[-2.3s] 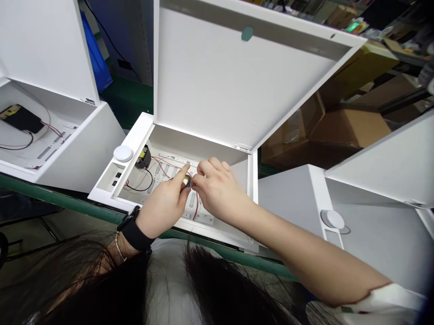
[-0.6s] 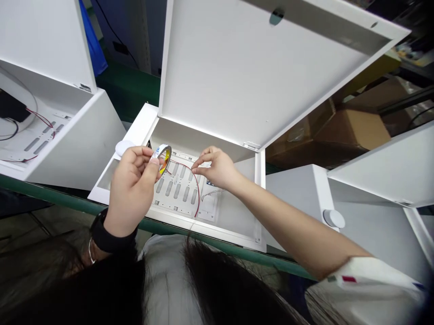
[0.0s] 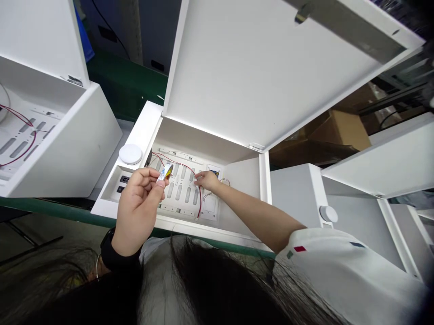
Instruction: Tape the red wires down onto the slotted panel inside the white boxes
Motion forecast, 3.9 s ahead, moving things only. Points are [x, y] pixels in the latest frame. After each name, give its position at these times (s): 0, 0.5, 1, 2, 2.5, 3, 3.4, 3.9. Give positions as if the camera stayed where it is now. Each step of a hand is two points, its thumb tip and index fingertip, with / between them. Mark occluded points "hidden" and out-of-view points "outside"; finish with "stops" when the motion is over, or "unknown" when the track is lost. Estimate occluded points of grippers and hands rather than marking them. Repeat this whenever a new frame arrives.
small piece of double-sided tape: [195, 181] [195, 183] [195, 182] [194, 185] [195, 184] [195, 183] [196, 192] [197, 182]
left hand: [165, 179]/[160, 177] [167, 179]/[164, 177] [168, 180]/[163, 178] [169, 179]/[164, 178] [169, 180]/[164, 178] [169, 180]/[163, 178] [167, 179]/[161, 174] [161, 176]/[159, 162]
right hand: [195, 184]/[196, 178] [196, 188]/[196, 185] [198, 186]/[196, 184] [196, 186]/[194, 183] [194, 187]/[197, 175] [196, 180]/[202, 177] [192, 200]/[202, 184] [197, 181]/[196, 180]

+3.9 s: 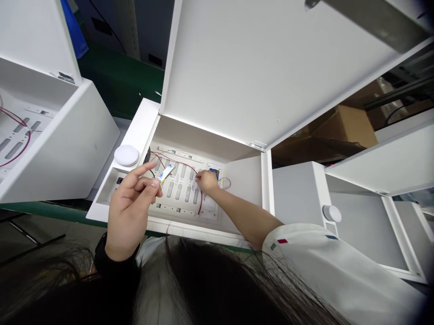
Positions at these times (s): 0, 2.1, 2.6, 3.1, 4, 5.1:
roll of 3M double-sided tape: [166, 172] outside [97, 232] [129, 230] [110, 252] [110, 254]
left hand: [158, 179]/[156, 164] [16, 242]/outside [110, 198]/[112, 151] [169, 191]/[161, 166] [129, 188]/[139, 184] [132, 188]/[141, 184]
right hand: [197, 180]/[196, 179] [197, 179]/[195, 179] [202, 182]/[198, 182] [183, 191]/[181, 193] [181, 176]/[179, 176] [181, 177]/[179, 178]

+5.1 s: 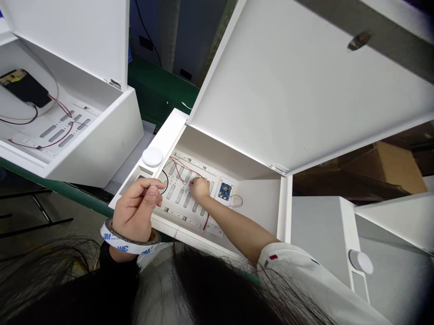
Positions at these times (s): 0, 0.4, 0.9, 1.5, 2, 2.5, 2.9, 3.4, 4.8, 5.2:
roll of 3M double-sided tape: [128, 245] [127, 244] [127, 244] [128, 244] [128, 245] [129, 245] [129, 242] [133, 227] [113, 233] [113, 234]
left hand: [155, 187]/[163, 185] [156, 189]/[163, 187] [156, 189]/[163, 186] [156, 189]/[163, 186] [155, 187]/[163, 185] [155, 188]/[162, 186] [156, 187]/[163, 185] [160, 177]/[161, 178] [140, 173]/[150, 170] [140, 173]/[149, 169]
right hand: [192, 185]/[190, 186] [193, 185]/[190, 184] [193, 185]/[189, 185] [193, 185]/[189, 183] [191, 183]/[190, 181] [194, 183]/[190, 184] [195, 193]/[192, 194] [161, 178]/[160, 177] [175, 178]/[173, 176] [177, 176]/[173, 178]

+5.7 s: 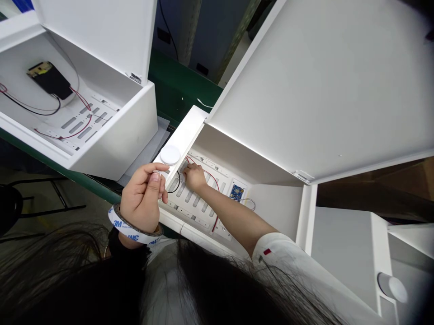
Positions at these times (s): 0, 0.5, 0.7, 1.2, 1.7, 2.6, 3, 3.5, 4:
right hand: [186, 173]/[184, 175] [186, 172]/[183, 173] [186, 173]/[184, 171] [186, 173]/[187, 173] [183, 174]/[182, 175] [182, 181]/[184, 183] stops

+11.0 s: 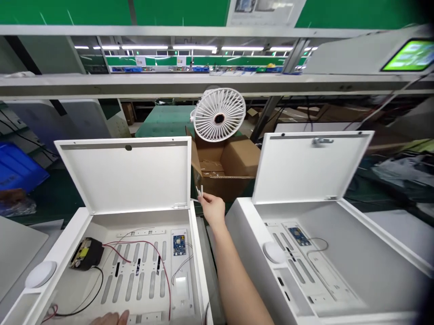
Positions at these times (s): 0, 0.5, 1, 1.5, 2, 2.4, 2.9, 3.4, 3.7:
bunch of small white plastic clips: [200, 193] [228, 233] [116, 264] [78, 289] [103, 307] [84, 283] [8, 299] [2, 311] [2, 312]
single white plastic clip: hidden hidden hidden hidden hidden [93, 289] [93, 260] [122, 262] [122, 264]
right hand: [200, 196]/[198, 195] [225, 234]/[229, 228] [102, 284]/[113, 269] [74, 299]/[72, 292] [100, 286]/[101, 295] [93, 293]/[97, 304] [94, 265]/[93, 261] [126, 264]/[123, 268] [126, 266]/[124, 268]

